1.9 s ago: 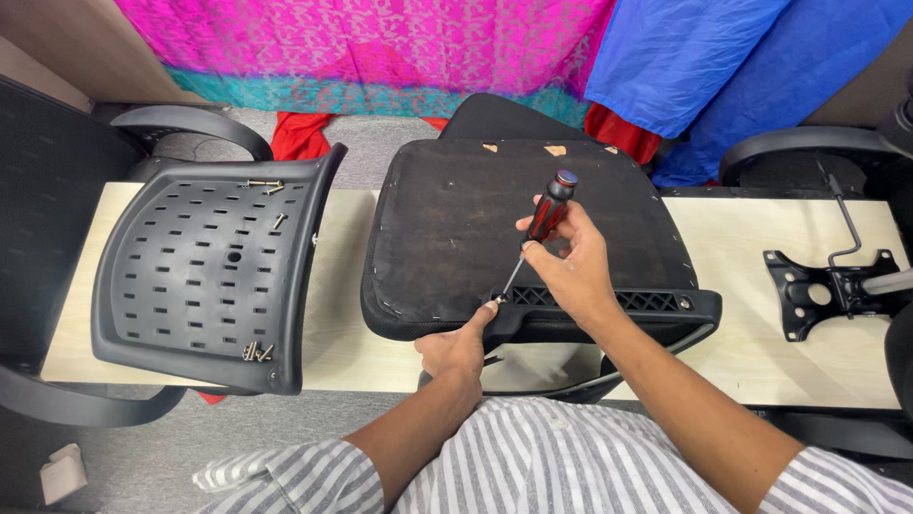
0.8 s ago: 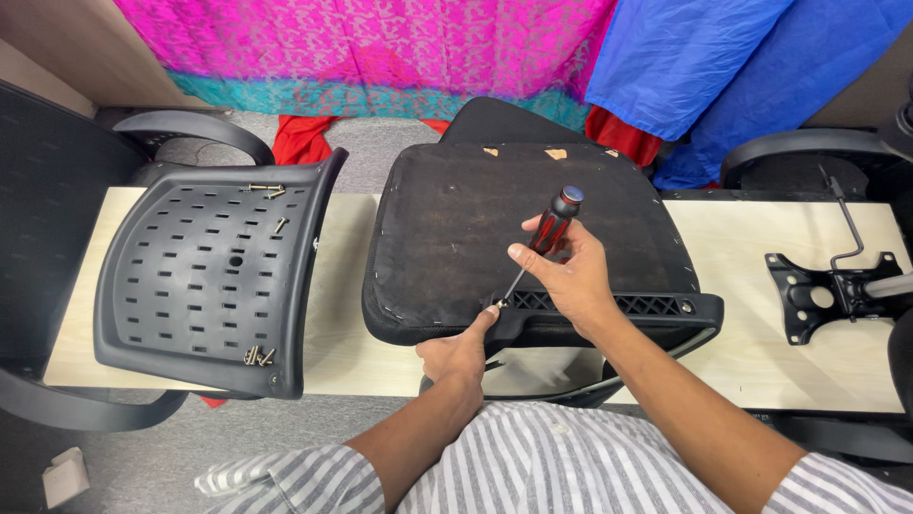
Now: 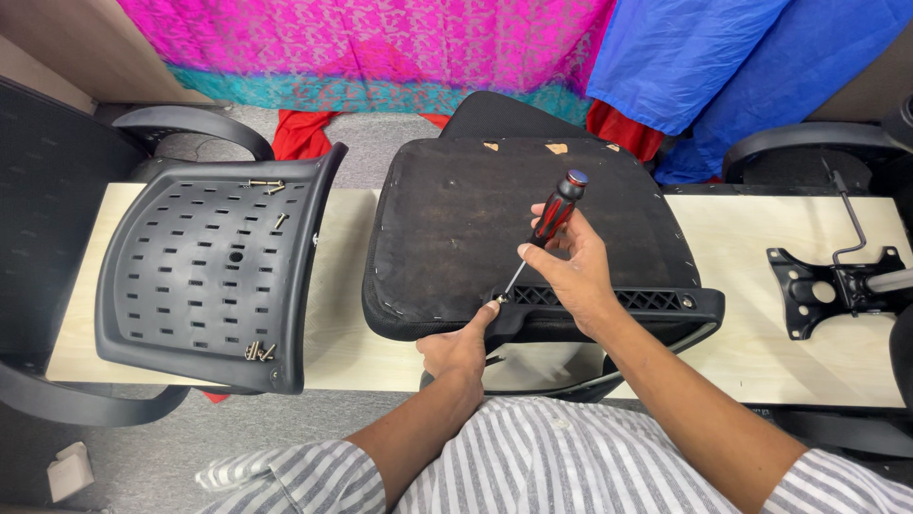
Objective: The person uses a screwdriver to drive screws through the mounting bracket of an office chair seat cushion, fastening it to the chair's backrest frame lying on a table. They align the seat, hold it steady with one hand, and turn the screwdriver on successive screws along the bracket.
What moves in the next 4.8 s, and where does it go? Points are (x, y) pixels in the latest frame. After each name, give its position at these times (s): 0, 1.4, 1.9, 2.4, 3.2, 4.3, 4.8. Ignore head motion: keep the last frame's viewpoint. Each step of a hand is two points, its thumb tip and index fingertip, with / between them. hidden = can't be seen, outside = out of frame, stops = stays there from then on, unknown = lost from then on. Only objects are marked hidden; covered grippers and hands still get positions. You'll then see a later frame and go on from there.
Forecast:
red and black screwdriver: (545, 231) (531, 232) (532, 225) (531, 231) (511, 223) (517, 232) (499, 231)
right hand: (522, 254)/(533, 214) (511, 253)/(518, 219) (516, 252)/(524, 209) (518, 251)/(525, 226) (506, 237)/(506, 215) (511, 250)/(506, 227) (495, 249)/(493, 230)

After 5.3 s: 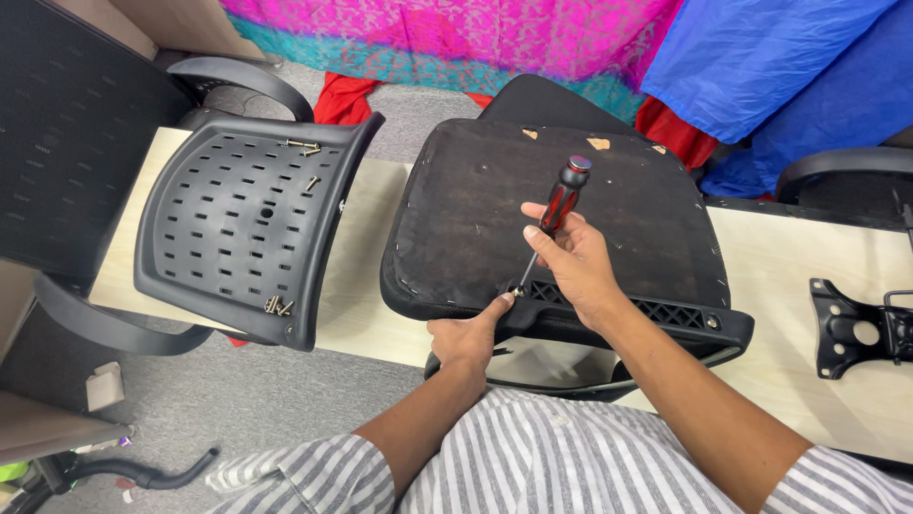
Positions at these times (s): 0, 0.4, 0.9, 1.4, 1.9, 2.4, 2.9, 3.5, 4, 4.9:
left hand: (511, 297)/(450, 326) (514, 298)/(431, 328) (517, 305)/(498, 249) (526, 294)/(518, 277) (530, 285)/(507, 286) (538, 302)/(514, 276) (538, 302)/(514, 277) (534, 300)/(511, 276) (533, 300)/(511, 275) (521, 280)/(498, 284)
right hand: (527, 233)/(523, 212) (533, 236)/(534, 197) (523, 240)/(527, 214) (533, 232)/(535, 196) (532, 228)/(539, 194) (524, 231)/(535, 196) (524, 226)/(538, 193) (538, 230)/(537, 190) (520, 225)/(540, 195) (530, 228)/(532, 189)

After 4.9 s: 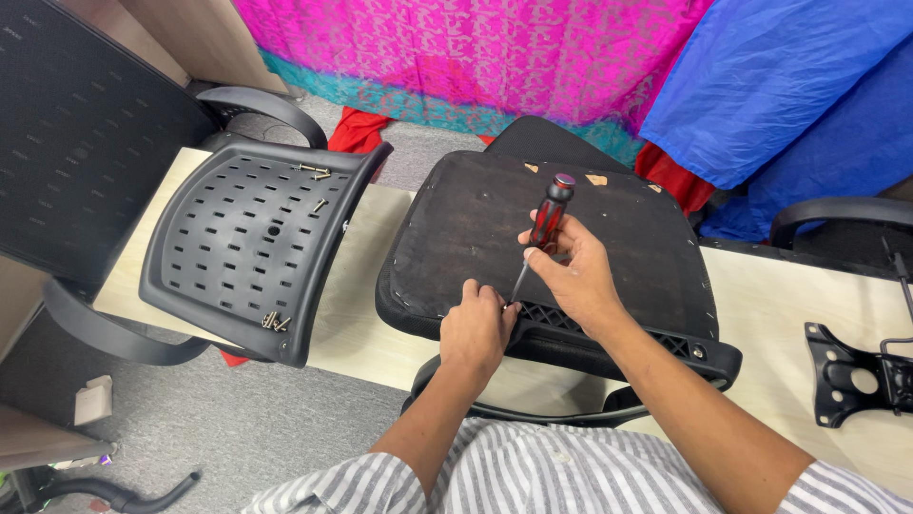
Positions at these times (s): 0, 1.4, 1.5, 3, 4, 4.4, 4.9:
red and black screwdriver: (539, 237) (531, 239) (531, 238) (534, 244) (503, 219) (420, 213) (329, 247)
silver screw: (509, 307) (507, 308) (508, 306) (504, 307) (487, 287) (401, 268) (318, 282)
left hand: (517, 304)/(495, 308) (526, 308)/(501, 314) (527, 306)/(499, 313) (516, 308)/(501, 306) (494, 285)/(474, 294) (406, 270)/(381, 279) (315, 282)/(294, 291)
right hand: (527, 253)/(531, 218) (521, 255)/(527, 217) (518, 255)/(525, 219) (511, 256)/(521, 226) (490, 237)/(494, 205) (407, 231)/(415, 200) (320, 264)/(325, 238)

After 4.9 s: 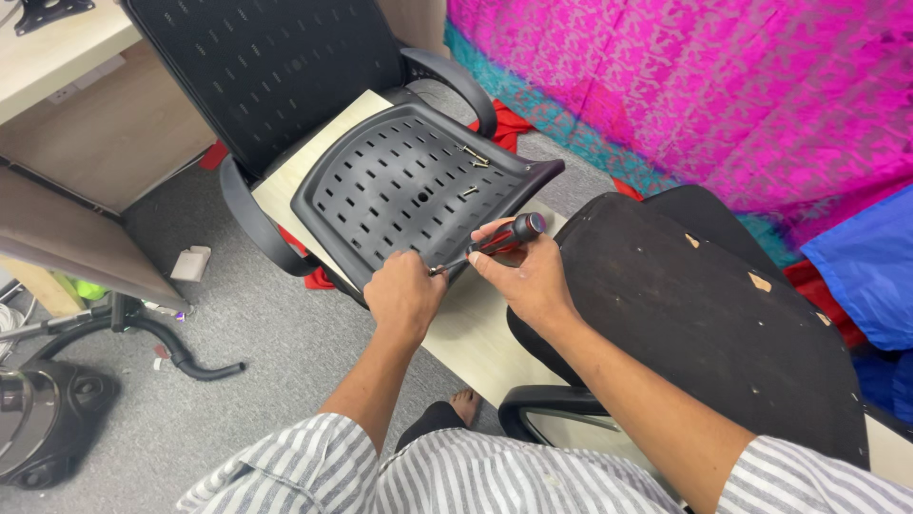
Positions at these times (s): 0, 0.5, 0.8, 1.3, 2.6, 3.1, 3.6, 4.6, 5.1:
red and black screwdriver: (488, 246) (477, 253) (489, 250) (658, 284) outside outside outside outside outside
silver screw: (432, 271) (429, 272) (406, 287) (366, 312) stops
silver screw: (868, 449) (868, 449) (868, 449) (868, 449) (909, 454) (902, 459) (882, 456) (867, 459) (846, 451)
left hand: (445, 273)/(422, 276) (437, 270)/(414, 269) (441, 266)/(428, 247) (571, 318)/(568, 295) (820, 437)/(766, 456) (776, 415)/(746, 436) (763, 410)/(734, 430) (759, 411)/(733, 434) (757, 408)/(724, 431)
right hand: (475, 260)/(484, 236) (464, 266)/(475, 235) (479, 262)/(519, 220) (656, 279)/(733, 245) outside outside outside outside outside

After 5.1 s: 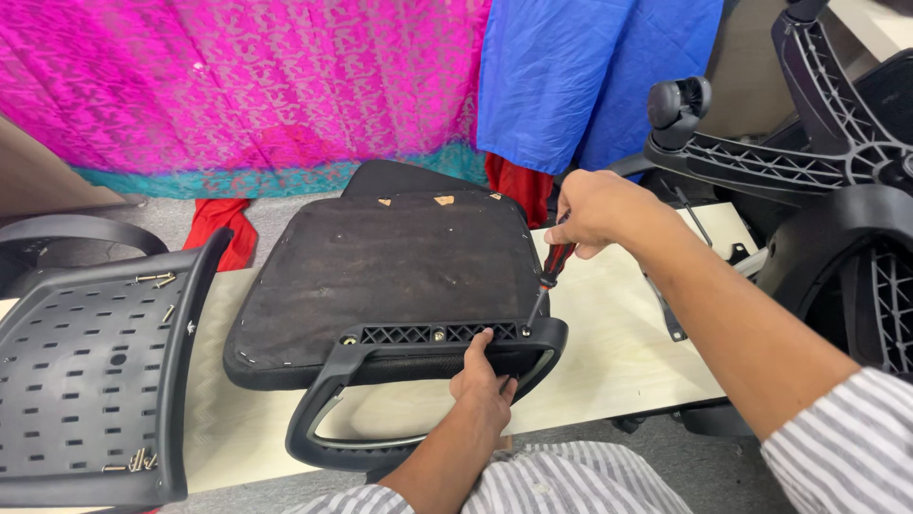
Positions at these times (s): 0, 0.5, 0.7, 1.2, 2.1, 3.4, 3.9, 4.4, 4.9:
red and black screwdriver: (555, 263) (542, 264) (538, 263) (538, 266) (547, 267) (543, 283) (544, 270) (540, 276) (541, 284)
left hand: (488, 329)/(491, 359) (490, 329)/(489, 361) (491, 330)/(490, 361) (488, 331)/(492, 360) (486, 332)/(491, 359) (567, 311)/(540, 285) (552, 295)/(554, 289) (538, 306)/(540, 316) (551, 317)/(545, 303)
right hand: (555, 242)/(575, 235) (540, 265)/(544, 258) (544, 262)/(542, 258) (553, 270)/(536, 264) (545, 271)/(560, 264) (544, 279)/(553, 275) (530, 228)/(548, 216) (525, 289)/(546, 219) (532, 298)/(530, 229)

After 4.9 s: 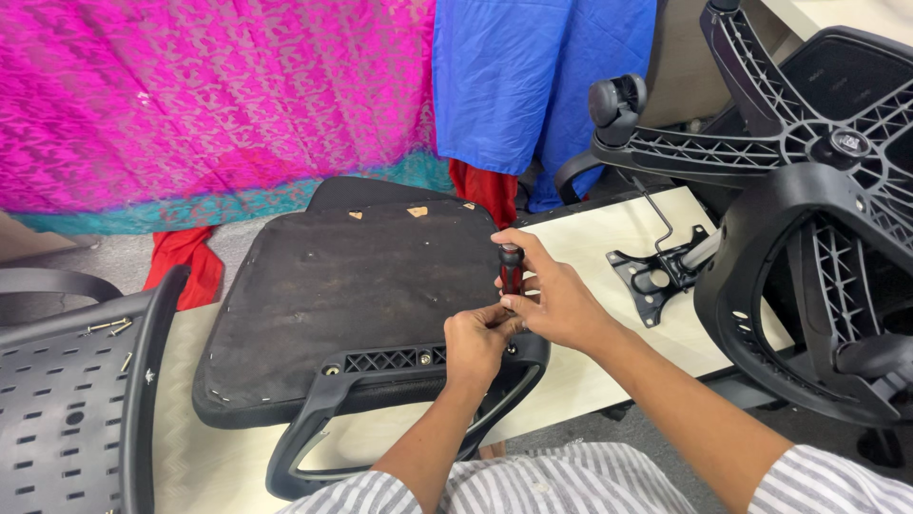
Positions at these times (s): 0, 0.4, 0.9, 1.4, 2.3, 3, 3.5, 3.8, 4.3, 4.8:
red and black screwdriver: (511, 288) (511, 287) (517, 288) (525, 289) (520, 290) (511, 294) (514, 302) (521, 299) (518, 299) (524, 303)
silver screw: (512, 348) (511, 348) (514, 353) (510, 351) (503, 347) (506, 358) stops
left hand: (525, 319)/(518, 306) (526, 318)/(517, 310) (534, 329)/(516, 324) (538, 347)/(508, 327) (449, 384)/(462, 330) (450, 392)/(468, 345) stops
right hand: (502, 303)/(493, 236) (495, 274)/(504, 226) (518, 277)/(497, 247) (511, 283)/(515, 230) (503, 278)/(506, 245) (511, 270)/(505, 240) (512, 268)/(518, 248) (534, 264)/(531, 240) (503, 283)/(525, 244) (511, 274)/(543, 251)

